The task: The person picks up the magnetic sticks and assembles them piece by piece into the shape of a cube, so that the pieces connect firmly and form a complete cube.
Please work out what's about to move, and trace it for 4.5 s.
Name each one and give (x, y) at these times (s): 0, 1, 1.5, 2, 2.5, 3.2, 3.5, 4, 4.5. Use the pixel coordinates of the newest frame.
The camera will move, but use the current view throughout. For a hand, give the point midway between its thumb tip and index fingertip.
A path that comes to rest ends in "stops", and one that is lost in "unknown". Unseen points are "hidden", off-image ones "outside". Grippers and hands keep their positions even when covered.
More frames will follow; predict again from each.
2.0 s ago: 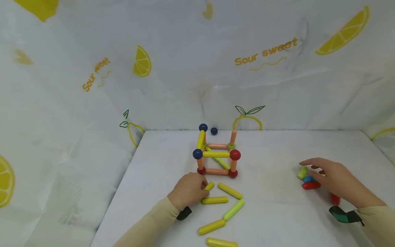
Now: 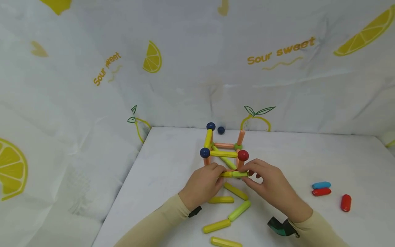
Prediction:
long yellow magnetic stick: (224, 154) (224, 154) (224, 154) (224, 154) (224, 154) (224, 154) (224, 153) (224, 151) (210, 143)
red magnetic ball: (243, 156) (243, 156) (243, 156) (243, 155) (243, 153) (243, 153) (243, 154) (239, 161) (213, 158)
long yellow magnetic stick: (223, 174) hidden hidden hidden (218, 165) (217, 165) (218, 165) (218, 159) hidden
short lime-green magnetic stick: (240, 174) (234, 166) (232, 161) (232, 161) (232, 160) (232, 159) (232, 160) (230, 161) hidden
left hand: (230, 177) (236, 170) (233, 166) (233, 165) (219, 169) (209, 170) (211, 170) (211, 160) (210, 151)
right hand: (246, 178) (247, 169) (245, 157) (245, 156) (245, 154) (253, 145) (248, 144) (260, 158) (252, 172)

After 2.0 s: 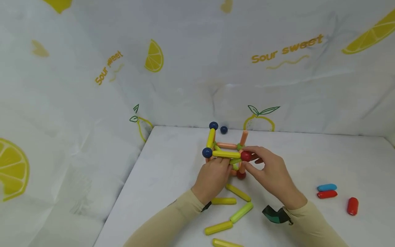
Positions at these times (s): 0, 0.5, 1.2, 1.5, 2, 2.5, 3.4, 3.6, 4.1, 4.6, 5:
long yellow magnetic stick: (226, 154) (226, 154) (226, 154) (227, 153) (226, 151) (212, 143) (205, 136) stops
red magnetic ball: (246, 156) (247, 154) (246, 154) (246, 154) (242, 162) (215, 158) (205, 154) stops
left hand: (236, 166) (221, 170) (212, 170) (213, 171) (214, 160) (213, 151) (210, 192) (225, 200) (228, 200) stops
right hand: (248, 157) (248, 155) (257, 146) (252, 144) (263, 158) (256, 173) (250, 147) (244, 134) (233, 127) (230, 132) (233, 133)

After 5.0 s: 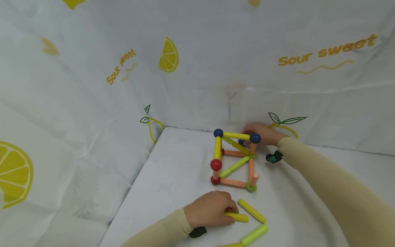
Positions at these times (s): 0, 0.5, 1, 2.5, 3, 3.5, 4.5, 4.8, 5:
long yellow magnetic stick: (236, 217) (237, 202) (246, 174) (241, 167) (239, 166) (237, 165) stops
dark blue magnetic ball: (242, 142) (271, 148) (273, 169) (260, 169) stops
left hand: (240, 220) (244, 206) (251, 176) (246, 169) (243, 167) (239, 163) (261, 206) (259, 212) (260, 214)
right hand: (248, 141) (274, 150) (278, 169) (262, 170) (261, 169) (261, 169) (301, 183) (350, 203) (362, 212)

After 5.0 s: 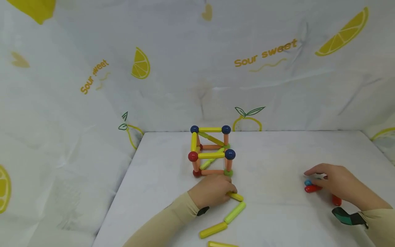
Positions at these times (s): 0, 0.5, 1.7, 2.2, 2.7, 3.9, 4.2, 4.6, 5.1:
long yellow magnetic stick: (234, 196) (231, 191) (224, 177) (213, 173) (214, 171) hidden hidden hidden hidden
short blue magnetic stick: (310, 183) (293, 176) (241, 174) (225, 174) (224, 171) (219, 162) stops
left hand: (237, 196) (235, 193) (227, 178) (216, 175) (216, 173) (218, 168) stops
right hand: (315, 179) (295, 178) (243, 177) (230, 177) (231, 174) (232, 155) stops

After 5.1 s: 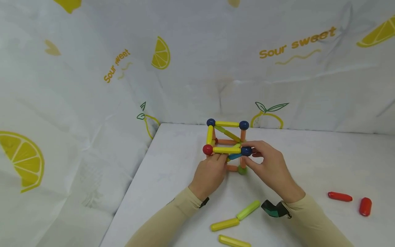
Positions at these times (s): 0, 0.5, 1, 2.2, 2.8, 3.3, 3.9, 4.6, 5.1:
magnetic stick cube frame: (227, 147) (227, 147) (228, 146) (244, 147) stops
long yellow magnetic stick: (210, 135) (210, 135) (211, 133) (242, 124) stops
red magnetic ball: (207, 150) (207, 150) (207, 147) (225, 124) stops
long yellow magnetic stick: (226, 150) (226, 150) (226, 150) (227, 137) stops
dark blue magnetic ball: (246, 151) (246, 151) (246, 152) (226, 152) stops
long yellow magnetic stick: (225, 224) (225, 224) (225, 224) (225, 224) (227, 223) (225, 219) (250, 169) (251, 152) (249, 152)
left hand: (232, 162) (215, 169) (213, 165) (215, 164) (237, 224) (236, 221) (260, 173) (257, 154) (255, 154)
right hand: (248, 153) (257, 137) (249, 141) (285, 176) (340, 192) (325, 182) (271, 151) (267, 154) (267, 154)

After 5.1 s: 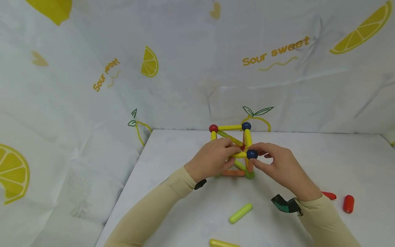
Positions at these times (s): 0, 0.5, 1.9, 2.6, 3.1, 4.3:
long lime-green magnetic stick: (241, 213) (241, 213) (230, 188) (229, 185) (228, 185) (229, 181)
short red magnetic stick: (328, 196) hidden (271, 182) (249, 184) (248, 181) (244, 177)
left hand: (242, 157) (245, 180) (238, 192) (236, 187) (236, 186) (239, 180)
right hand: (254, 157) (267, 157) (273, 186) (250, 189) (252, 184) (252, 178)

